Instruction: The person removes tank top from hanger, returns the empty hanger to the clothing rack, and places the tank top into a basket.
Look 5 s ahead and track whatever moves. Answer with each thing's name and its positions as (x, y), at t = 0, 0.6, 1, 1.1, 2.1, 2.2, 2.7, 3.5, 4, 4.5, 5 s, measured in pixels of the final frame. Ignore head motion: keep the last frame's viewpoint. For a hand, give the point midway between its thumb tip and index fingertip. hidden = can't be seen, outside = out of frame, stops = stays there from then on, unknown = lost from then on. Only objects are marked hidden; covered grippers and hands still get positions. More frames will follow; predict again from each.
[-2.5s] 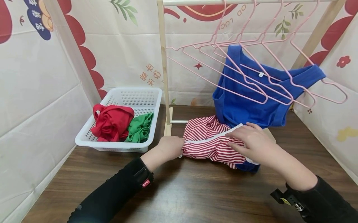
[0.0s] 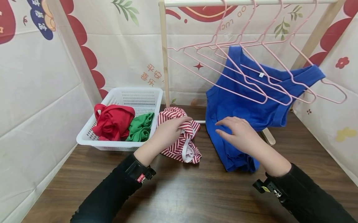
red and white striped tank top: (182, 135) (179, 127) (178, 127) (179, 127) (184, 135) (185, 132) (187, 114) (157, 94) (138, 87) (132, 85) (143, 91)
left hand: (192, 122) (200, 144) (198, 151) (197, 150) (185, 126) (183, 121) (172, 101) (135, 73) (121, 67) (124, 66) (137, 73)
right hand: (221, 129) (220, 133) (221, 135) (221, 136) (225, 134) (226, 134) (230, 130) (227, 123) (225, 124) stops

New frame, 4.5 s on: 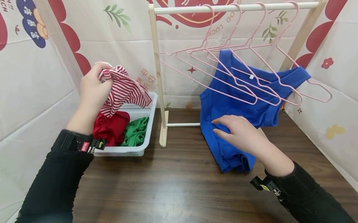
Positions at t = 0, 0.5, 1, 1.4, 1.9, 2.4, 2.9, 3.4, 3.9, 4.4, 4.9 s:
red and white striped tank top: (122, 91) (134, 96) (138, 100) (142, 107) (129, 103) stops
left hand: (117, 72) (131, 78) (134, 83) (145, 96) (147, 97) (156, 96) (170, 96) (174, 103) (178, 104) (180, 109) (181, 112)

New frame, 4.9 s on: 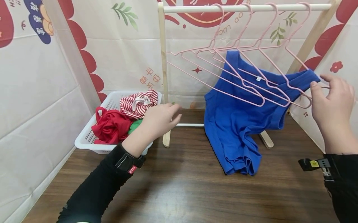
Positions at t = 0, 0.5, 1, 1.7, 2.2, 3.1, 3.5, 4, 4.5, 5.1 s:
blue tank top: (244, 109) (244, 109) (245, 111) (245, 110) (249, 108) (245, 118) (245, 123) (240, 126) (235, 130) (233, 134)
pink wire hanger: (286, 71) (285, 72) (288, 73) (286, 73) (296, 69) (280, 88) (269, 94) (255, 102) (241, 107) (229, 113)
left hand: (186, 112) (187, 115) (186, 116) (185, 116) (192, 116) (190, 118) (187, 117) (184, 112) (183, 111) (182, 110)
right hand: (328, 78) (321, 84) (323, 92) (323, 88) (334, 93) (322, 110) (308, 113) (296, 115) (285, 120) (277, 123)

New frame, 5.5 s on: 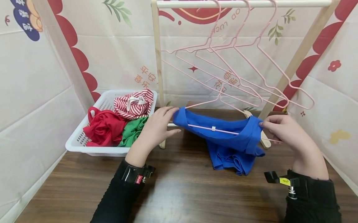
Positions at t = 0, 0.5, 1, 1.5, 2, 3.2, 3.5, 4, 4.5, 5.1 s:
blue tank top: (225, 138) (222, 141) (219, 145) (218, 146) (219, 140) (219, 144) (218, 144) (216, 142) (215, 139) (212, 134)
pink wire hanger: (218, 116) (212, 123) (205, 128) (204, 125) (213, 113) (231, 122) (232, 121) (234, 118) (237, 116) (240, 113)
left hand: (185, 119) (182, 130) (178, 138) (176, 137) (173, 126) (180, 129) (181, 127) (175, 120) (168, 112) (159, 107)
right hand: (268, 128) (263, 130) (257, 132) (258, 128) (268, 116) (252, 117) (253, 116) (257, 114) (262, 112) (266, 111)

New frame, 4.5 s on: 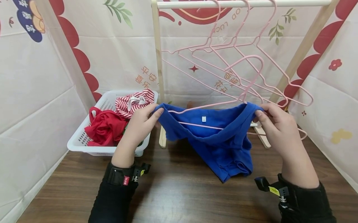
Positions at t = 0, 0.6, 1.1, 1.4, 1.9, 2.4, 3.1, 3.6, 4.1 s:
blue tank top: (215, 138) (212, 133) (213, 135) (216, 141) (218, 146) stops
pink wire hanger: (238, 115) (240, 112) (238, 113) (234, 116) (232, 118) (230, 118) (221, 117) (210, 110) (201, 107)
left hand: (169, 112) (160, 107) (163, 109) (169, 112) (179, 122) (176, 121) (165, 115) (154, 109) (146, 107)
right hand: (262, 110) (266, 110) (264, 111) (259, 112) (255, 113) (254, 114) (251, 118) (254, 117) (256, 117)

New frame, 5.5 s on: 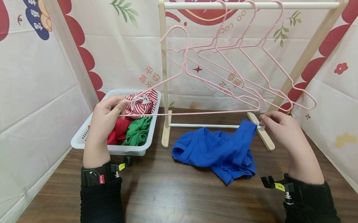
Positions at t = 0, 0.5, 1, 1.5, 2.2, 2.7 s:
pink wire hanger: (186, 93) (195, 102) (201, 106) (206, 103) (225, 105) (249, 105)
left hand: (135, 102) (143, 106) (148, 107) (151, 105) (152, 104) (165, 114)
right hand: (267, 117) (261, 117) (260, 124) (266, 121) (288, 128) (317, 127)

